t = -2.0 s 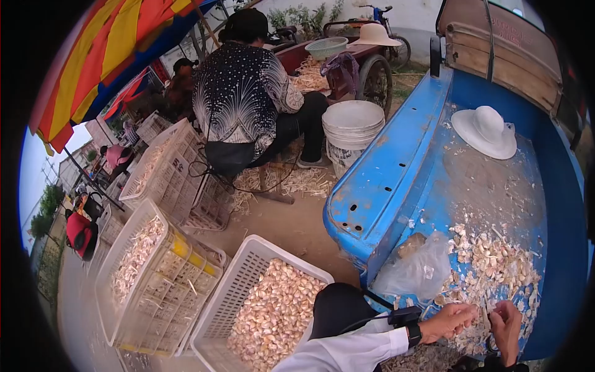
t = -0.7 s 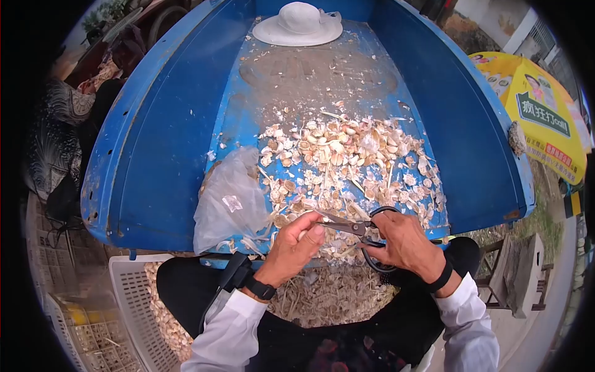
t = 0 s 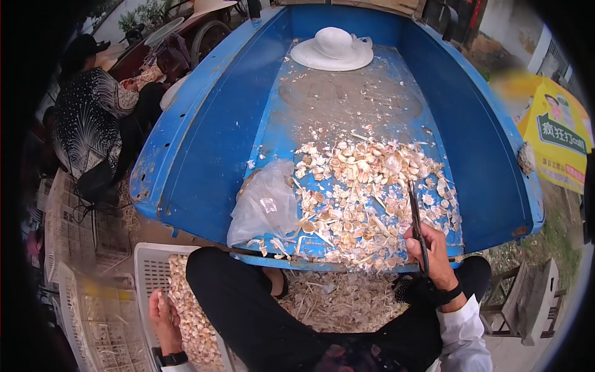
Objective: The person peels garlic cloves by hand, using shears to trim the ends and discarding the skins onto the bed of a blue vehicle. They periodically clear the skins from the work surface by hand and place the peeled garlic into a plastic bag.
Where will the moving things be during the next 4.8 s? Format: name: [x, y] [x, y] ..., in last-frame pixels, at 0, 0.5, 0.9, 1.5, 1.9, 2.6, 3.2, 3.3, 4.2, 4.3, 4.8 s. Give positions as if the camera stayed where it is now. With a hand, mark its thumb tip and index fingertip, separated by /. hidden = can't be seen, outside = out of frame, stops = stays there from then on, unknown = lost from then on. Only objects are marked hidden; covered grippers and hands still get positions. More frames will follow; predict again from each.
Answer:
black-handled metal shears: [417, 228] [426, 220] [424, 224] [415, 226] [406, 242] [414, 230] [411, 232] [406, 238] [438, 221] stops
handful of garlic cloves: hidden hidden hidden [355, 177] [383, 216] [360, 203] [342, 193] [354, 207] [363, 195] [364, 193] [369, 187]
left hand: [160, 298]/[163, 290] [250, 235]/[251, 217] [324, 161]/[313, 159] [353, 183]/[350, 177] [385, 216]/[382, 205] [325, 170]/[310, 177] [358, 194]/[351, 192] [370, 209]/[364, 204] [374, 176]/[366, 168] [374, 179]/[366, 173] [379, 174]/[375, 178]
right hand: [405, 241]/[408, 241] [406, 236]/[413, 234] [411, 237]/[416, 236] [409, 244]/[423, 241] [400, 254]/[416, 252] [408, 246]/[408, 257] [403, 247]/[417, 247] [399, 252]/[415, 245] [431, 230]/[429, 246] [427, 232]/[427, 245] [427, 233]/[436, 238]

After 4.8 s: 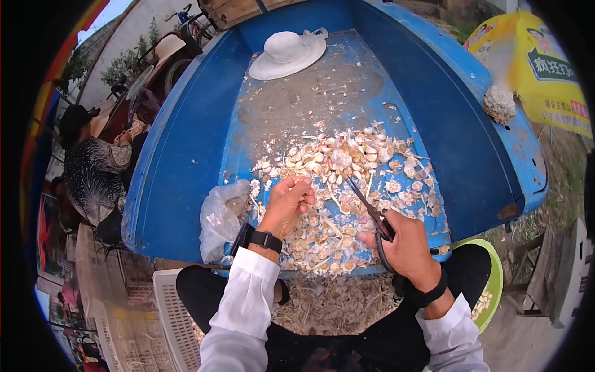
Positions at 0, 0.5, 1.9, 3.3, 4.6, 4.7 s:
black-handled metal shears: [377, 220] [351, 242] [347, 231] [234, 183] [262, 155] [260, 159]
handful of garlic cloves: [301, 193] [307, 221] hidden [253, 230] [243, 228] [248, 233]
left hand: [308, 176]/[309, 181] [320, 227]/[317, 228] [334, 247]/[330, 252] [242, 214]/[259, 214] [236, 208]/[247, 208] [241, 213]/[251, 213]
right hand: [361, 235]/[385, 236] [342, 259]/[370, 246] [333, 246]/[351, 238] [239, 200]/[246, 196] [275, 159]/[276, 155] [272, 162]/[274, 156]

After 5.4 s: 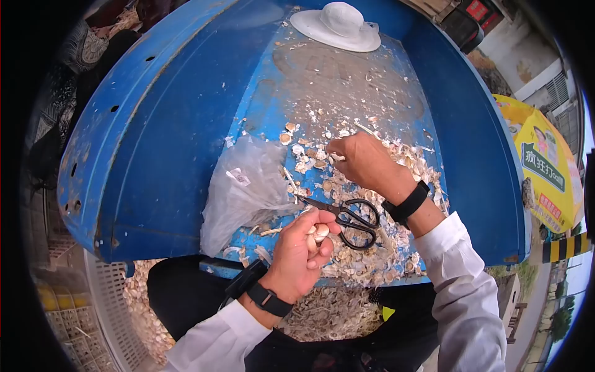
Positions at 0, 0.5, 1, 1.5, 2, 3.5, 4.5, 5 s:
handful of garlic cloves: [316, 237] [312, 233] [310, 228] [310, 223] [311, 219] [312, 222] [317, 241] [316, 239]
left hand: [312, 208]/[328, 219] [306, 202]/[325, 208] [301, 201]/[319, 207] [299, 195]/[314, 201] [300, 191]/[316, 198] [307, 194]/[317, 201] [313, 207]/[324, 222] [310, 204]/[322, 220]
right hand: [340, 166]/[334, 157] [343, 152]/[332, 147] [334, 166]/[337, 160] [320, 144]/[317, 140] [339, 146]/[337, 139] [352, 167]/[343, 157] [375, 134]/[368, 138] [354, 164]/[350, 157]

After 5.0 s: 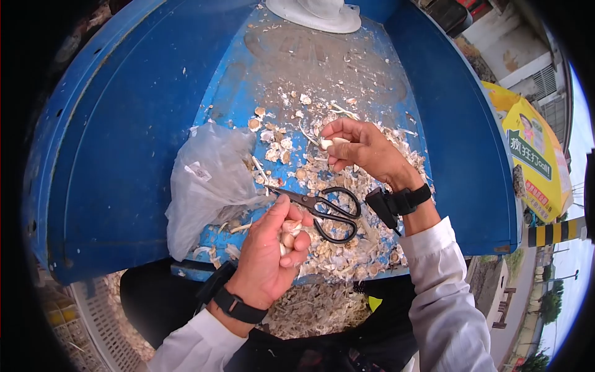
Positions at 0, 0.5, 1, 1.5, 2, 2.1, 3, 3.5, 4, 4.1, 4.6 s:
handful of garlic cloves: [288, 237] [225, 295] hidden hidden hidden hidden hidden hidden hidden hidden hidden
pale peeled garlic clove: [326, 144] [390, 206] [444, 267] [476, 310] hidden hidden hidden hidden hidden hidden hidden
left hand: [280, 197]/[293, 216] [140, 252]/[161, 299] [122, 356]/[125, 361] [116, 345]/[110, 332] [203, 277]/[213, 245] [307, 202]/[311, 191] [302, 198]/[323, 207] [306, 199]/[317, 198] [300, 198]/[315, 201] [304, 197]/[326, 206] [292, 196]/[309, 211]
right hand: [330, 149]/[325, 142] outside unknown

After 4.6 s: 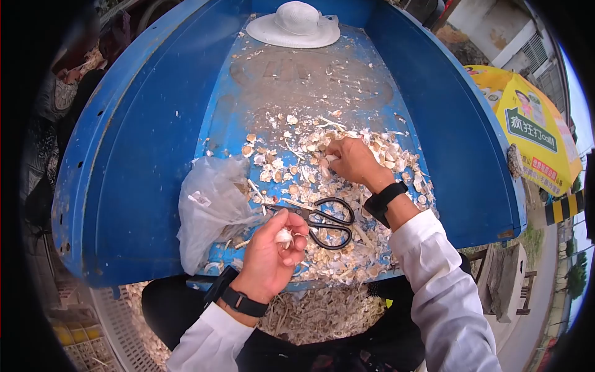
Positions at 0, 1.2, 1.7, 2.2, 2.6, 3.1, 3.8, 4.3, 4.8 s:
handful of garlic cloves: [284, 238] [309, 244] [292, 247] [275, 249] [263, 250] [283, 242] [283, 243] [274, 243] [275, 245]
left hand: [279, 211]/[295, 222] [323, 243]/[330, 222] unknown

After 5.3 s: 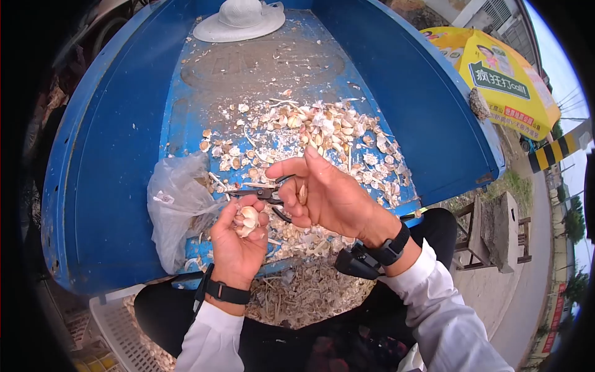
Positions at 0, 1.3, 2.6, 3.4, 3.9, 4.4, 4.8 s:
handful of garlic cloves: [246, 221] [252, 238] [278, 230] [263, 232] [259, 231] [267, 227] [269, 226]
left hand: [232, 198]/[250, 199] [248, 200]/[268, 203] [271, 211]/[287, 215] [257, 205]/[268, 210] [252, 203]/[264, 210] [253, 200]/[270, 198] [257, 197]/[276, 194]
right hand: [291, 167]/[270, 186] [344, 147]/[340, 141] [324, 138]/[323, 134] [331, 161]/[327, 154] [330, 162]/[328, 155] [306, 144]/[306, 138] [298, 175]/[304, 171]

